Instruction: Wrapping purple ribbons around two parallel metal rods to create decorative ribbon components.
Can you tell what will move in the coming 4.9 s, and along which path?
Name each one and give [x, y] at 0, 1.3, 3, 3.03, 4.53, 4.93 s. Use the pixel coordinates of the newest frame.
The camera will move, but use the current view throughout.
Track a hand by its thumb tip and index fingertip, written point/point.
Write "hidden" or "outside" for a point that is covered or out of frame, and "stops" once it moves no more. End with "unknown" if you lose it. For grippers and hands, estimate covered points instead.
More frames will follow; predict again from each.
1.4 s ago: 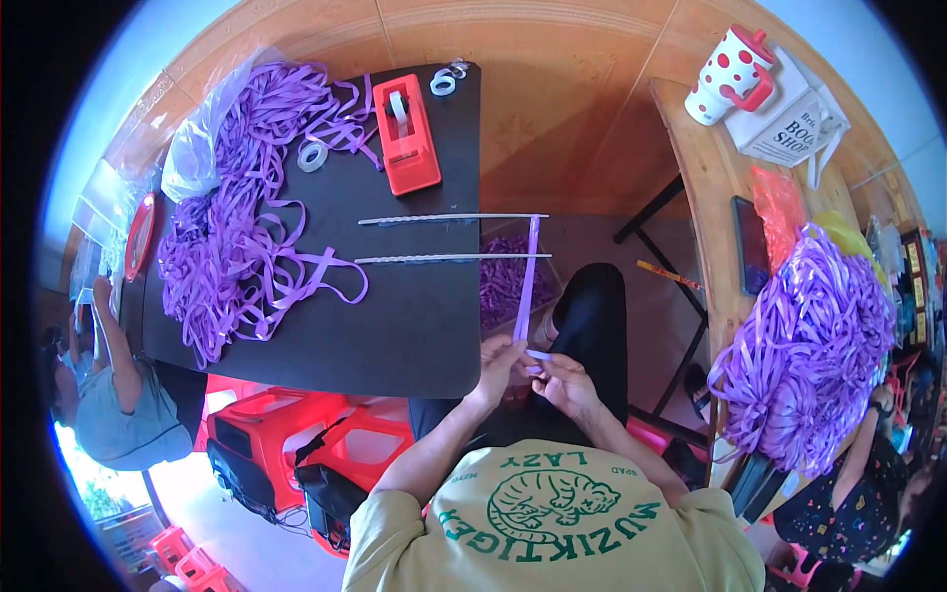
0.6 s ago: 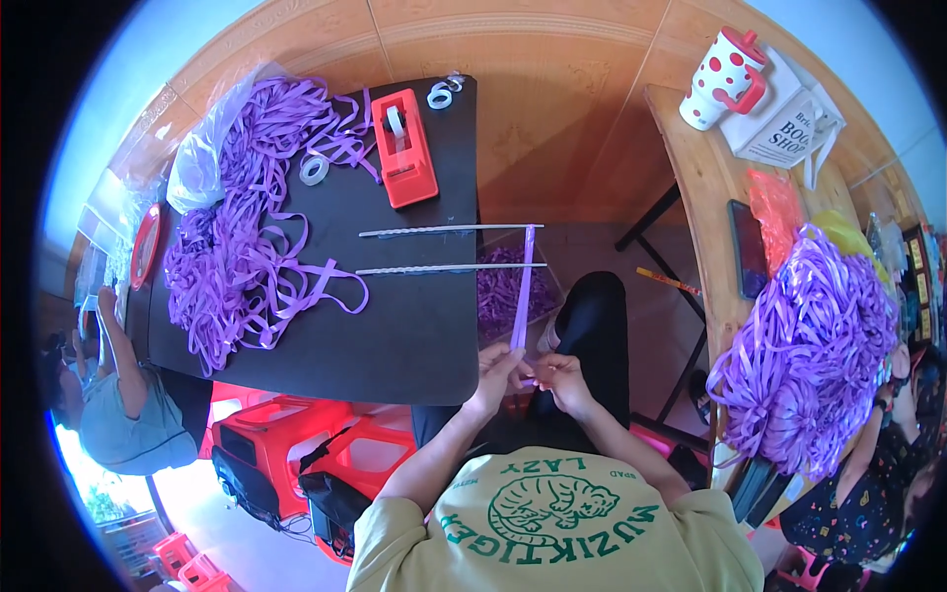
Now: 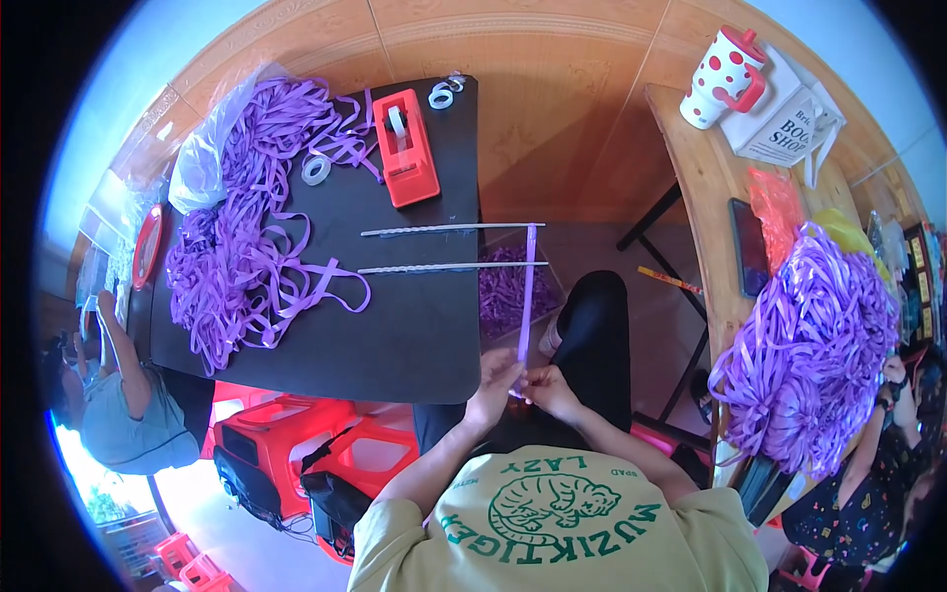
purple ribbon: [527, 311] [526, 315] [535, 279] [535, 278] [538, 298] [531, 303]
left hand: [517, 364]/[517, 353] [482, 407]/[491, 385] [526, 382]/[509, 339] [532, 374]/[514, 332] [537, 251]/[539, 245] [534, 262]/[534, 256]
right hand: [518, 386]/[515, 393] [518, 329]/[520, 338] [530, 305]/[529, 317] [532, 309]/[531, 319] [529, 352]/[534, 358] [526, 363]/[529, 368]

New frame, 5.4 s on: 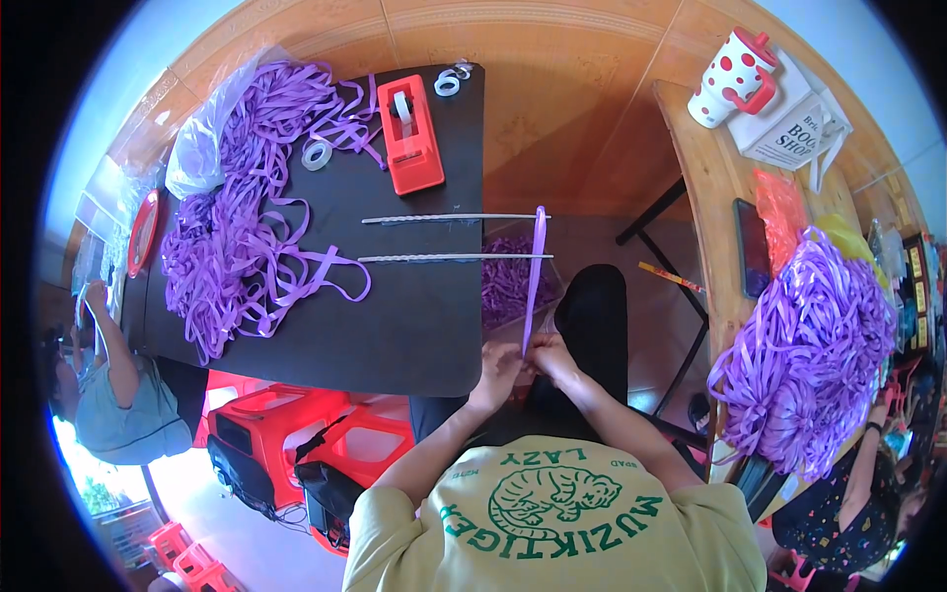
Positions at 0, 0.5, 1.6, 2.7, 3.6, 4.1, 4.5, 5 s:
purple ribbon: [533, 289] [529, 289] [530, 295] [521, 305] [532, 271] [533, 267] [530, 189] [528, 247]
left hand: [515, 359]/[514, 343] [526, 371]/[523, 363] [536, 261]/[536, 254] [525, 266]/[521, 260] [532, 298]/[543, 303] [535, 329]/[551, 326] [554, 314]/[562, 298] [527, 231]/[518, 206]
right hand: [524, 353]/[518, 352] [520, 358]/[515, 361] [509, 385]/[512, 383] [505, 395]/[512, 393] [545, 288]/[538, 270] [533, 289]/[532, 271] [525, 171]/[517, 176] [522, 214]/[516, 216]

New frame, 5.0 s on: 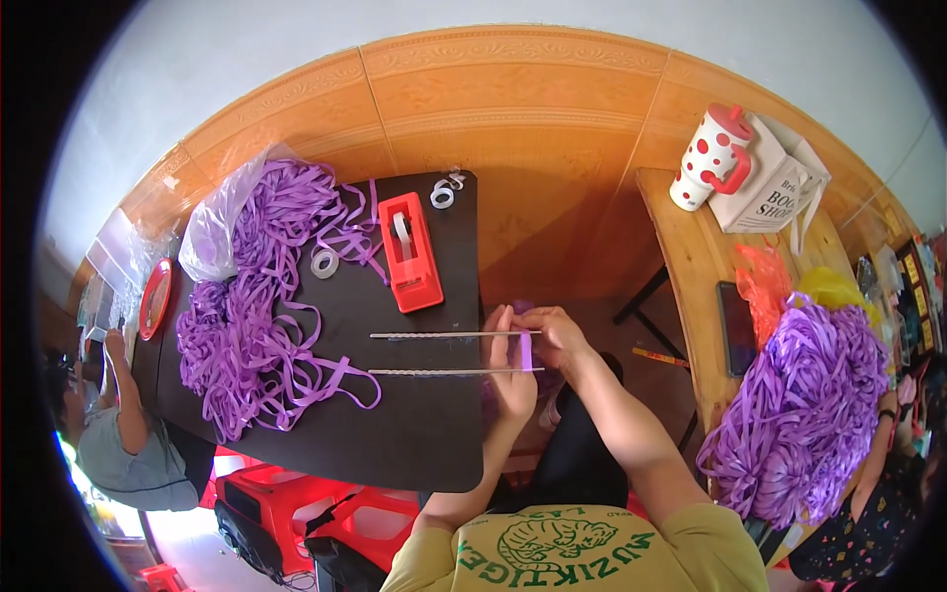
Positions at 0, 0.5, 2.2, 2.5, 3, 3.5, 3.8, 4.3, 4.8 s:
purple ribbon: [525, 351] [518, 346] [528, 372] [530, 384] [528, 320] [523, 351] [519, 346] [522, 346] [525, 356]
left hand: [523, 338]/[514, 316] [520, 343]/[528, 338] [527, 421]/[539, 427] [527, 446]/[541, 451] [532, 386]/[539, 380] [520, 345]/[510, 319] [524, 351]/[529, 342] [521, 361]/[528, 350] [506, 372]/[528, 367]
right hand: [519, 318]/[514, 319] [555, 388]/[560, 371] [532, 406]/[523, 398] [527, 411]/[522, 401] [518, 314]/[516, 311] [528, 322]/[518, 324] [530, 365]/[522, 363] [530, 380]/[529, 378] [526, 381]/[520, 388]

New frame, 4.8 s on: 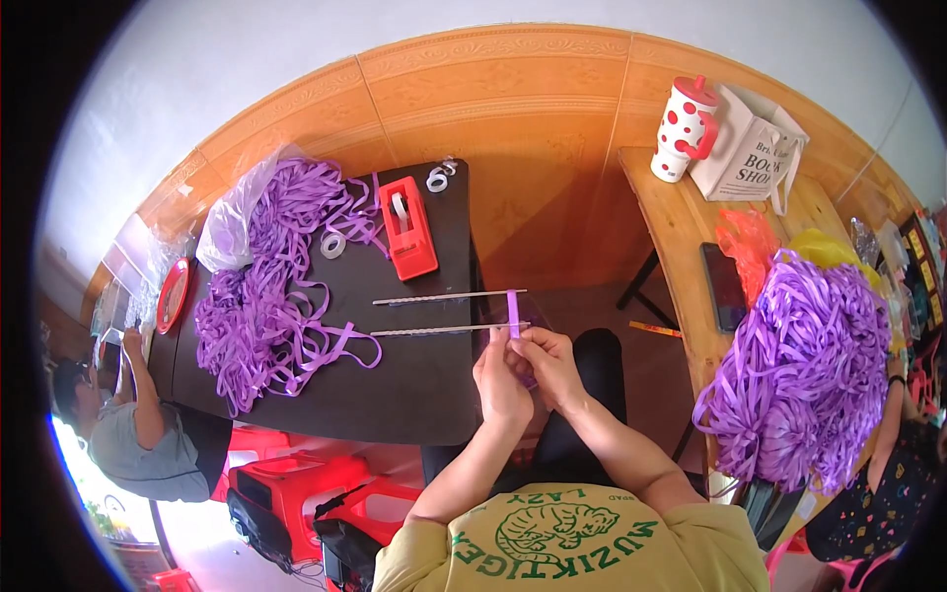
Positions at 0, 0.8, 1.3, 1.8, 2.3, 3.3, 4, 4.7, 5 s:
left hand: [496, 332]/[517, 328] [487, 323]/[522, 323] [500, 320]/[530, 322] [511, 328]/[529, 322] [513, 328]/[527, 326] [487, 309]/[501, 331] [503, 308]/[506, 308] [502, 306]/[509, 311] [503, 314]/[509, 319]
right hand: [516, 342]/[511, 348] [559, 282]/[554, 286] [416, 237]/[427, 245] [415, 260]/[428, 264] [436, 260]/[443, 261] [522, 305]/[518, 312] [521, 305]/[529, 313] [521, 320]/[512, 318] [515, 320]/[503, 316]

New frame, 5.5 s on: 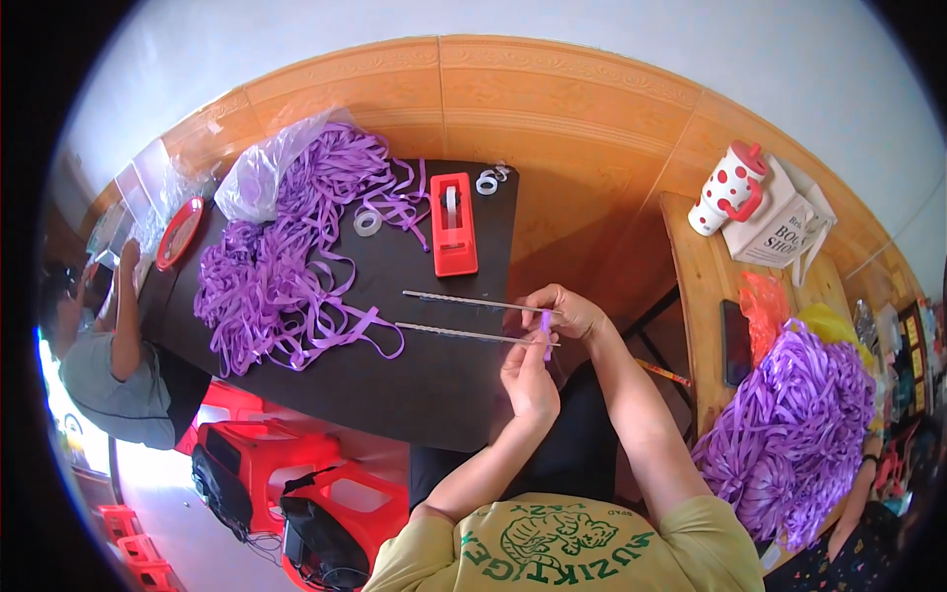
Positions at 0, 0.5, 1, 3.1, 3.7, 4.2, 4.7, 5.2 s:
purple ribbon: [546, 333] [549, 335] [552, 338] [545, 330] [580, 330] hidden hidden hidden
purple ribbon: hidden hidden hidden [366, 321] [366, 321] [364, 311] [466, 350] [488, 330]
left hand: [540, 337]/[543, 335] [545, 336]/[551, 342] [550, 336]/[556, 342] [539, 359]/[548, 359] [571, 491]/[576, 485] [373, 318]/[367, 307] [499, 402]/[508, 387] [377, 326]/[378, 332]
right hand: [533, 327]/[525, 325] [532, 322]/[523, 324] [540, 331]/[540, 329] [534, 332]/[521, 328] [579, 317]/[582, 305] [568, 334]/[573, 324] [524, 385]/[509, 372] [602, 343]/[600, 329]

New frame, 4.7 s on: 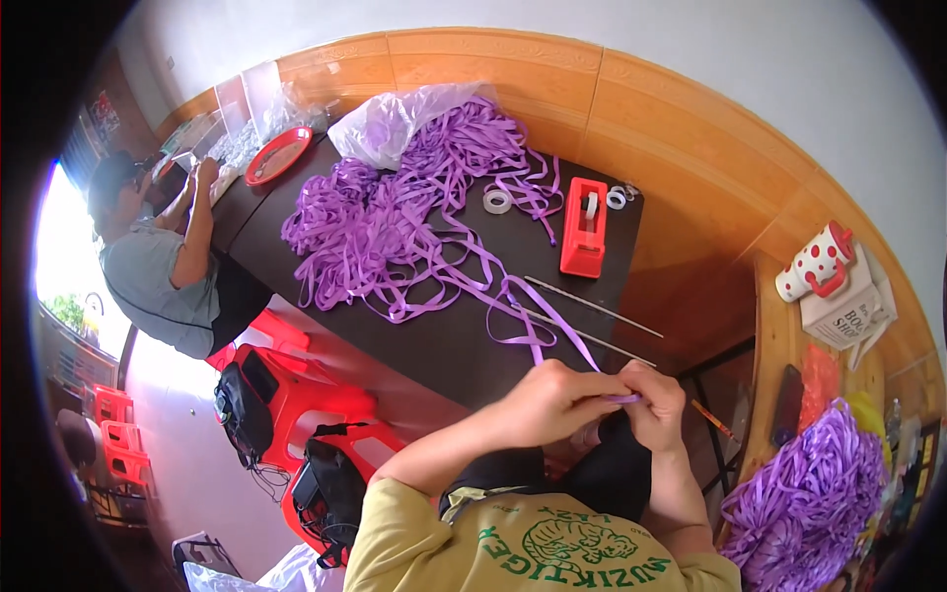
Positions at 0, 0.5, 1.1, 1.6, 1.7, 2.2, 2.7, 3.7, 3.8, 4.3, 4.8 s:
purple ribbon: [580, 348] [606, 335] [639, 380] [657, 392] [653, 380] [633, 332] [615, 348] [624, 350] [623, 351] [626, 353] [622, 359]
left hand: [604, 403]/[617, 391] [509, 304]/[507, 309] [638, 417]/[649, 411] [632, 421]/[639, 419] [638, 406]/[643, 401] [639, 357]/[637, 348] [617, 369]/[618, 367] [611, 383]/[616, 381] [611, 383]/[616, 380] [613, 385]/[615, 383] [607, 402]/[610, 401]
right hand: [625, 393]/[617, 377] [695, 372]/[697, 360] [650, 414]/[648, 389] [687, 369]/[683, 358] [683, 353]/[679, 342] [638, 310]/[636, 299] [579, 408]/[575, 407] [620, 370]/[622, 371] [623, 371]/[625, 373] [631, 365]/[629, 360] [614, 379]/[608, 379]

